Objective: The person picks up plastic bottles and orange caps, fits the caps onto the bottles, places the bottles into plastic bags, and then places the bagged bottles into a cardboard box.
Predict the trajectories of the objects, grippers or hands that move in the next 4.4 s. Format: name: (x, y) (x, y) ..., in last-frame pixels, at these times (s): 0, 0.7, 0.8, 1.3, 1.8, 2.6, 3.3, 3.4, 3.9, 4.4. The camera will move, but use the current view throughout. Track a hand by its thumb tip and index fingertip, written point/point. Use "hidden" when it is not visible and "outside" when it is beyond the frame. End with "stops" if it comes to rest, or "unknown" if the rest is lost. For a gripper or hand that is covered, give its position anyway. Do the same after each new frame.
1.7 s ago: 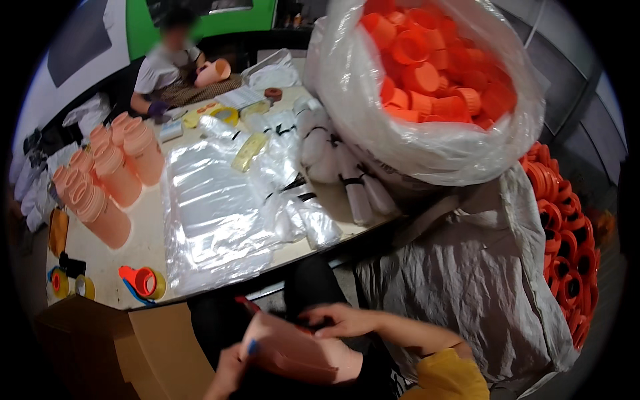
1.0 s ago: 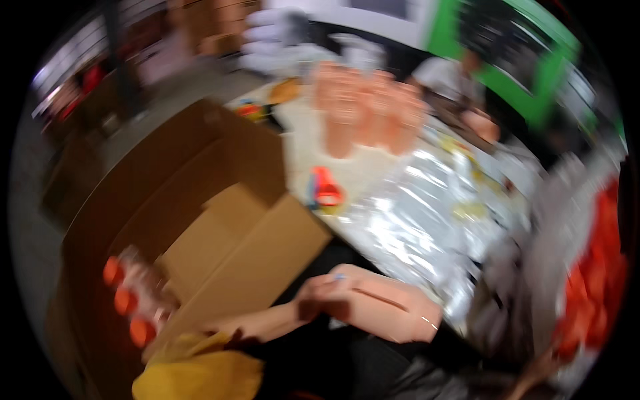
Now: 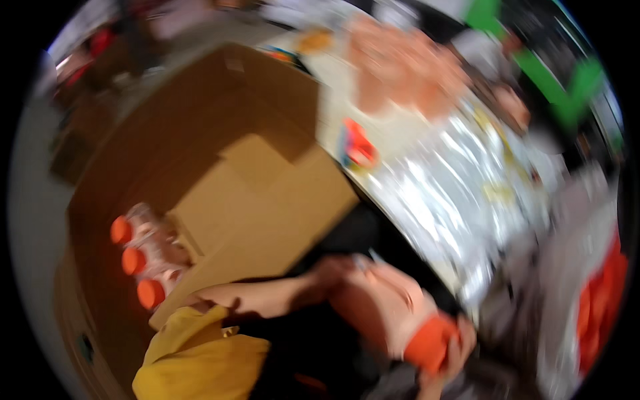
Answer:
peach plastic bottle with handle: (378, 308) (396, 318) (396, 303) (389, 314) (379, 319) (392, 327) (377, 321) (381, 317) (378, 315) (374, 312)
orange cup-shaped cap: (432, 342) (338, 327) (338, 315) (327, 314) (320, 314) (329, 309) (336, 304) (339, 304) (337, 303) (332, 308)
clear plastic bag: hidden hidden hidden hidden hidden hidden hidden hidden (440, 188) (449, 242)
left hand: (356, 262)/(365, 274) (401, 316)/(440, 290) (387, 307)/(417, 274) (381, 296)/(381, 295) (368, 300)/(380, 293) (376, 320)/(384, 307) (398, 266)/(400, 270) (436, 245)/(437, 244) (439, 218)/(436, 215) (442, 281)/(439, 287)

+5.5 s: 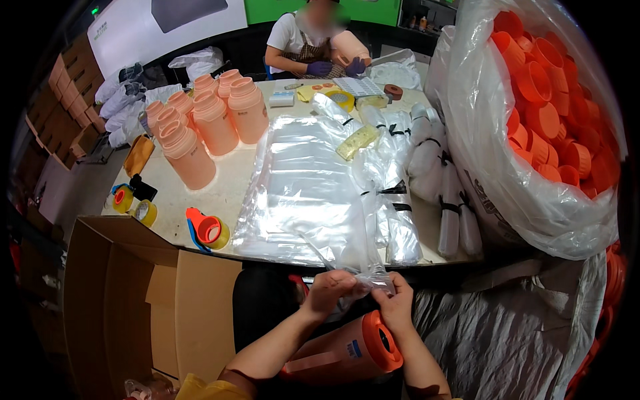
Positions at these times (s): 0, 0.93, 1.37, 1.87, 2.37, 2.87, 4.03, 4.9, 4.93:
peach plastic bottle with handle: (330, 356) (330, 356) (330, 356) (330, 356) (330, 356) (330, 356) (284, 321) (288, 316) (288, 316)
orange ring-shaped base cap: (382, 340) (382, 340) (382, 340) hidden hidden hidden (275, 279) (286, 271) (285, 271)
clear plastic bag: (350, 255) (349, 256) (384, 263) (365, 267) (352, 275) (359, 283) (286, 305) (292, 299) (292, 299)
left hand: (353, 279)/(361, 286) (355, 281)/(361, 287) (369, 282)/(370, 282) (344, 278)/(335, 273) (337, 282)/(327, 281) (340, 283)/(334, 283) (270, 350)/(266, 340) (270, 341)/(266, 332) (270, 341)/(266, 332)
right hand: (372, 287)/(376, 281) (371, 289)/(370, 284) (385, 290)/(387, 277) (397, 278)/(397, 264) (376, 272)/(373, 261) (382, 276)/(377, 270) (313, 376)/(323, 339) (303, 374)/(322, 336) (303, 373)/(322, 336)

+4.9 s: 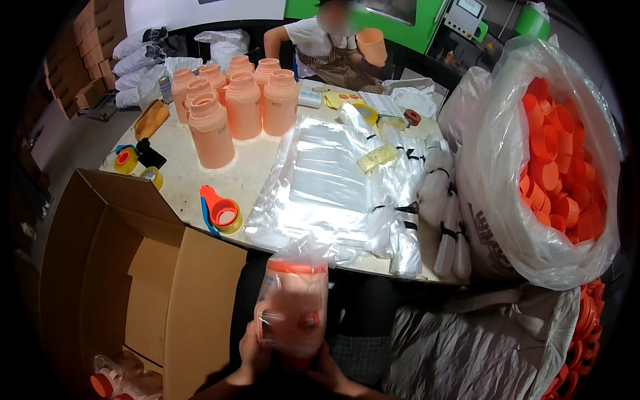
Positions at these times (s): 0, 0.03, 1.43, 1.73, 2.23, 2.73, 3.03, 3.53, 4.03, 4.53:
peach plastic bottle with handle: (293, 310) (293, 310) (161, 379) (155, 372) stops
orange cup-shaped cap: (295, 361) (295, 361) (155, 390) (152, 382) stops
clear plastic bag: (294, 294) (294, 294) (159, 373) (153, 368) stops
peach plastic bottle with handle: (211, 133) (211, 133) (211, 133) (211, 133) (211, 133) (212, 136) (271, 174) (335, 355) (328, 337) (319, 311)
left hand: (269, 333)/(267, 324) (269, 333)/(266, 324) (152, 372)/(143, 366) (145, 370)/(135, 363) (169, 302)/(168, 283) (206, 114)/(198, 98) (270, 210)/(280, 198) (302, 331)/(306, 334) (282, 325)/(287, 323) (270, 300)/(282, 296)
right hand: (296, 369)/(318, 334) (296, 369)/(318, 334) (291, 361)/(284, 352) (299, 349)/(293, 340) (304, 334)/(298, 325) (283, 318)/(280, 310) (330, 273)/(309, 266) (403, 323)/(410, 293) (519, 146)/(527, 144) (422, 320)/(406, 293)

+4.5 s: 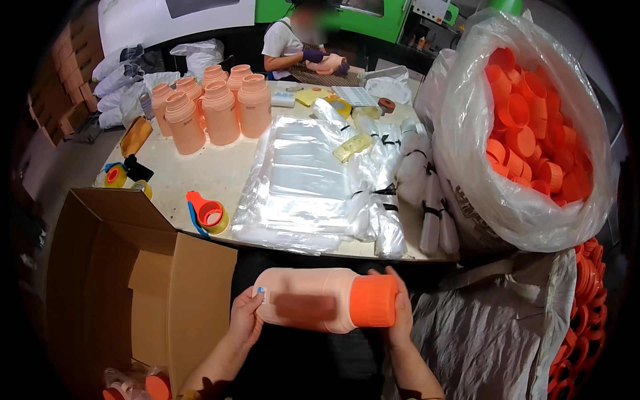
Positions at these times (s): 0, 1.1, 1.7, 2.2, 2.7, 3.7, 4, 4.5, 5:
peach plastic bottle with handle: (307, 299) (296, 285) (326, 321) (348, 339) (349, 338) (336, 330) (328, 332) (326, 340) (329, 349)
orange cup-shaped cap: (373, 301) (347, 325) (282, 358) hidden hidden (282, 368) (283, 369) (284, 378) (277, 358)
orange ring-shaped base cap: hidden hidden hidden hidden (588, 291) (376, 285) (363, 308) (360, 315) (375, 324)
left hand: (258, 293)/(269, 287) (254, 295)/(246, 274) (294, 318)/(300, 302) (332, 338)/(331, 319) (326, 337)/(327, 321) (304, 323)/(308, 312) (306, 323)/(311, 316) (304, 337)/(302, 314) (316, 366)/(316, 339)
right hand: (404, 295)/(386, 271) (363, 311)/(344, 302) (546, 289)/(564, 274) (564, 308)/(560, 303) (589, 305)/(599, 303) (380, 306)/(382, 278) (364, 336)/(362, 304) (362, 334)/(360, 309) (403, 294)/(383, 284)

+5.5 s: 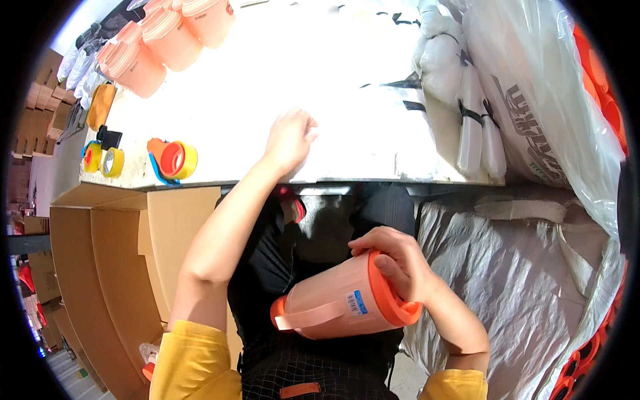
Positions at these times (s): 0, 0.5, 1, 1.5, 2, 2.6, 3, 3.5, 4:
peach plastic bottle with handle: (333, 300) (332, 294) (332, 294) (332, 294) (318, 304) (155, 271) (204, 310) (168, 303) (168, 303)
orange cup-shaped cap: (280, 313) (281, 313) (281, 313) (281, 313) (227, 330) (182, 340) (198, 332) (167, 317) (167, 317)
orange ring-shaped base cap: (393, 290) (393, 276) (393, 276) (393, 276) (326, 321) (126, 210) hidden hidden hidden
clear plastic bag: (310, 110) (304, 121) (343, 158) (380, 187) (360, 271) (140, 260) (202, 303) (168, 297) (168, 297)
peach plastic bottle with handle: (210, 18) (210, 18) (210, 18) (210, 18) (210, 18) (210, 18) (210, 18) (217, 16) (260, 161)
left hand: (322, 129)/(317, 126) (329, 119)/(340, 131) (359, 192)/(367, 202) (339, 218)/(337, 213) (298, 337)/(260, 308) (148, 315)/(141, 314) (192, 333)/(189, 335) (143, 318)/(139, 316) (184, 195)/(213, 171)
right hand: (374, 262)/(360, 244) (369, 210)/(374, 201) (383, 207)/(381, 200) (436, 215)/(439, 220) (337, 298)/(335, 282) (236, 357)/(199, 331) (265, 194)/(259, 179) (208, 2)/outside (308, 201)/(311, 176)

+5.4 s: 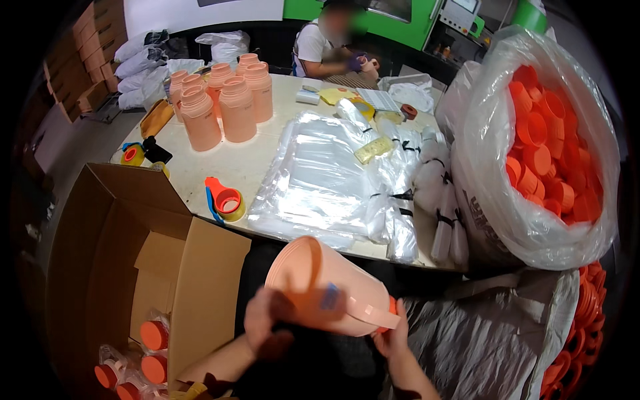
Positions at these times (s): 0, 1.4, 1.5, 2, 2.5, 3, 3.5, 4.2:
peach plastic bottle with handle: (328, 290) (348, 330) (347, 331) (346, 332) (334, 318) (326, 318) (334, 328) (328, 331)
orange cup-shaped cap: (387, 316) hidden hidden hidden hidden hidden (293, 347) (289, 354)
orange ring-shaped base cap: hidden hidden hidden hidden (561, 282) (388, 303) (368, 298) (364, 308)
left hand: (289, 315)/(291, 298) (320, 324)/(328, 307) (318, 323)/(326, 309) (319, 326)/(328, 311) (308, 312)/(312, 301) (302, 314)/(303, 300) (310, 322)/(316, 308) (311, 337)/(314, 314)
right hand: (402, 301)/(382, 294) (581, 308)/(580, 308) (583, 308)/(576, 304) (573, 317)/(574, 315) (555, 299)/(571, 295) (375, 318)/(390, 302) (367, 328)/(366, 297) (369, 333)/(367, 309)

